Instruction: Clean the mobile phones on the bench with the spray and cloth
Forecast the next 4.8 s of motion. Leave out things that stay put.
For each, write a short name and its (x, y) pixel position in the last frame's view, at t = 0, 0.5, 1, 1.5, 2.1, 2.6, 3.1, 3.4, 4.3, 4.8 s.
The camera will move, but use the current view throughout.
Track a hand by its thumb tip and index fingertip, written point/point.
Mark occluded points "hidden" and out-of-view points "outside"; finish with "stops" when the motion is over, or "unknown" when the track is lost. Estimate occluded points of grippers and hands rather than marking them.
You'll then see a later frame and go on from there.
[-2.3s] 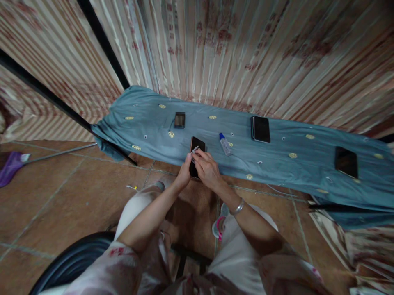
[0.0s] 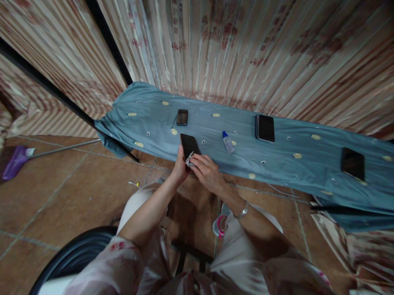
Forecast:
rose-gold foldable flip phone: (191, 149) (187, 147) (187, 147) (194, 150) (201, 155) (198, 153) (203, 157) (203, 157) (206, 166) (203, 164)
small grey cleaning cloth: (190, 160) (195, 158) (198, 159) (203, 156) (208, 152) (205, 152) (212, 149) (212, 150) (207, 145) (198, 147)
left hand: (179, 143)/(194, 152) (179, 142)/(194, 148) (184, 144)/(194, 145) (195, 148)/(203, 151) (200, 153)/(211, 156) (192, 150)/(203, 149) (196, 153)/(211, 158) (197, 153)/(211, 161) (203, 160)/(214, 172) (204, 159)/(212, 164)
right hand: (192, 166)/(185, 161) (196, 165)/(191, 159) (198, 160)/(196, 155) (202, 155)/(200, 151) (205, 150)/(204, 147) (204, 152)/(202, 149) (211, 147)/(209, 145) (211, 146)/(210, 143) (209, 146)/(204, 143) (201, 154)/(194, 150)

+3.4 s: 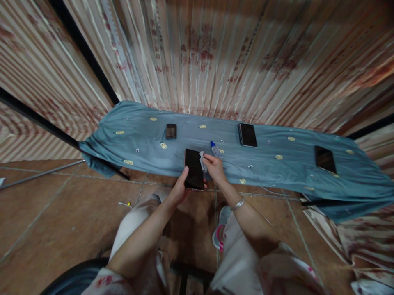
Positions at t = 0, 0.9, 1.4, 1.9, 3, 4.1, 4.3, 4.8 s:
rose-gold foldable flip phone: (195, 169) (198, 177) (195, 176) (196, 173) (198, 181) (198, 179) (197, 176) (196, 173)
small grey cleaning cloth: (203, 161) (197, 156) (189, 160) (193, 158) (191, 161) (197, 159) (199, 160) (201, 159)
left hand: (188, 166)/(203, 171) (194, 172)/(207, 183) (195, 171)/(203, 175) (194, 169)/(204, 173) (204, 179)/(203, 186) (204, 182)/(203, 190) (201, 180)/(203, 187) (201, 177)/(202, 184)
right hand: (201, 157)/(200, 154) (200, 157)/(194, 154) (192, 166)/(185, 162) (197, 164)/(190, 160) (195, 168)/(188, 165) (201, 162)/(194, 155) (202, 161)/(196, 155) (201, 162)/(198, 154)

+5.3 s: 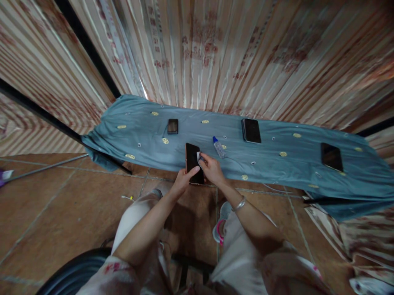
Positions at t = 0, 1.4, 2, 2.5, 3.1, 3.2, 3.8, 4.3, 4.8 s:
rose-gold foldable flip phone: (195, 163) (192, 159) (192, 160) (190, 165) (185, 162) (183, 162) (177, 158) stops
small grey cleaning cloth: (199, 157) (200, 161) (201, 163) (198, 166) (197, 172) (196, 173) (193, 171) (196, 173) (197, 173)
left hand: (201, 167)/(203, 174) (196, 163)/(195, 160) (183, 153)/(192, 156) (181, 153)/(194, 158) (179, 151)/(186, 155) (176, 150)/(183, 154) (170, 147)/(177, 155) (173, 148)/(176, 155) (173, 148)/(180, 156)
right hand: (199, 160)/(196, 154) (198, 163)/(197, 158) (197, 163)/(197, 161) (194, 167)/(194, 165) (193, 168)/(192, 168) (193, 168)/(192, 169) (195, 172)/(192, 168) (195, 171)/(193, 171) (197, 171)/(192, 173)

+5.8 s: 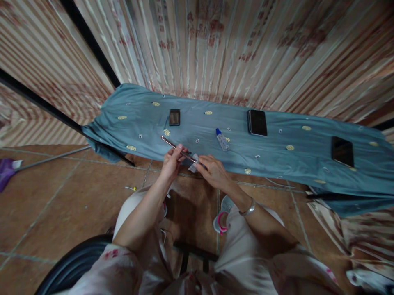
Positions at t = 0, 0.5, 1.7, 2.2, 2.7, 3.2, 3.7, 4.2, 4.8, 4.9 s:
rose-gold foldable flip phone: (181, 151) (182, 150) (180, 151) (182, 151) (190, 154) (201, 162) (202, 165) (196, 161) (187, 147) (190, 147)
small grey cleaning cloth: (193, 164) (191, 159) (196, 156) (198, 153) (211, 146) (208, 147) (208, 148) (196, 149) (191, 149) (193, 147)
left hand: (182, 143)/(181, 149) (189, 148)/(185, 150) (174, 140)/(180, 148) (172, 139)/(182, 149) (184, 145)/(191, 152) (200, 161)/(205, 163) (204, 168)/(207, 165) (199, 161)/(203, 162) (189, 147)/(194, 151) (193, 148)/(197, 151)
right hand: (195, 164)/(194, 167) (191, 163)/(189, 163) (196, 163)/(190, 157) (199, 161)/(192, 153) (210, 151)/(204, 145) (209, 153)/(202, 149) (209, 150)/(203, 148) (198, 159)/(193, 145) (192, 163)/(187, 146) (194, 158)/(188, 143)

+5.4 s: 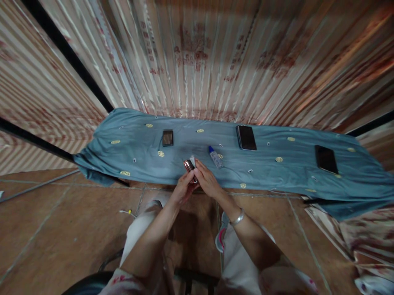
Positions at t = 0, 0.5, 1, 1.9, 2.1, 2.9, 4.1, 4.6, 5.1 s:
rose-gold foldable flip phone: (190, 169) (191, 169) (183, 168) (179, 167) (180, 167) (188, 174) (191, 169) (191, 169) (196, 166)
small grey cleaning cloth: (193, 161) (194, 162) (190, 168) (193, 180) (200, 175) (194, 169) (199, 183) (199, 181) (215, 175)
left hand: (194, 171)/(197, 171) (194, 171)/(194, 164) (188, 168)/(189, 167) (186, 167)/(179, 161) (188, 169)/(179, 161) (195, 183)/(184, 162) (196, 172)/(190, 166) (195, 170)/(188, 166) (195, 170)/(190, 163)
right hand: (194, 170)/(190, 159) (194, 167)/(187, 163) (191, 169)/(183, 172) (201, 167)/(190, 174) (206, 161)/(196, 167) (200, 174)/(193, 170) (194, 181)/(197, 188) (192, 184)/(190, 174) (196, 177)/(194, 174)

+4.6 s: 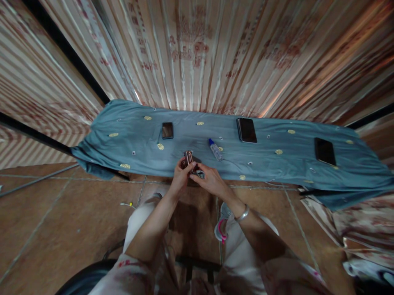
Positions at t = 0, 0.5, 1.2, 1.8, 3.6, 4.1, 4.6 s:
rose-gold foldable flip phone: (191, 161) (196, 159) (233, 141) (247, 127) (249, 123) (248, 123) hidden
small grey cleaning cloth: (199, 173) (215, 167) (238, 159) (254, 139) hidden hidden hidden
right hand: (192, 176)/(190, 166) (196, 169)/(194, 166) (238, 144)/(237, 147) (252, 130)/(251, 129) (241, 129)/(250, 129) (239, 130)/(250, 128) unknown

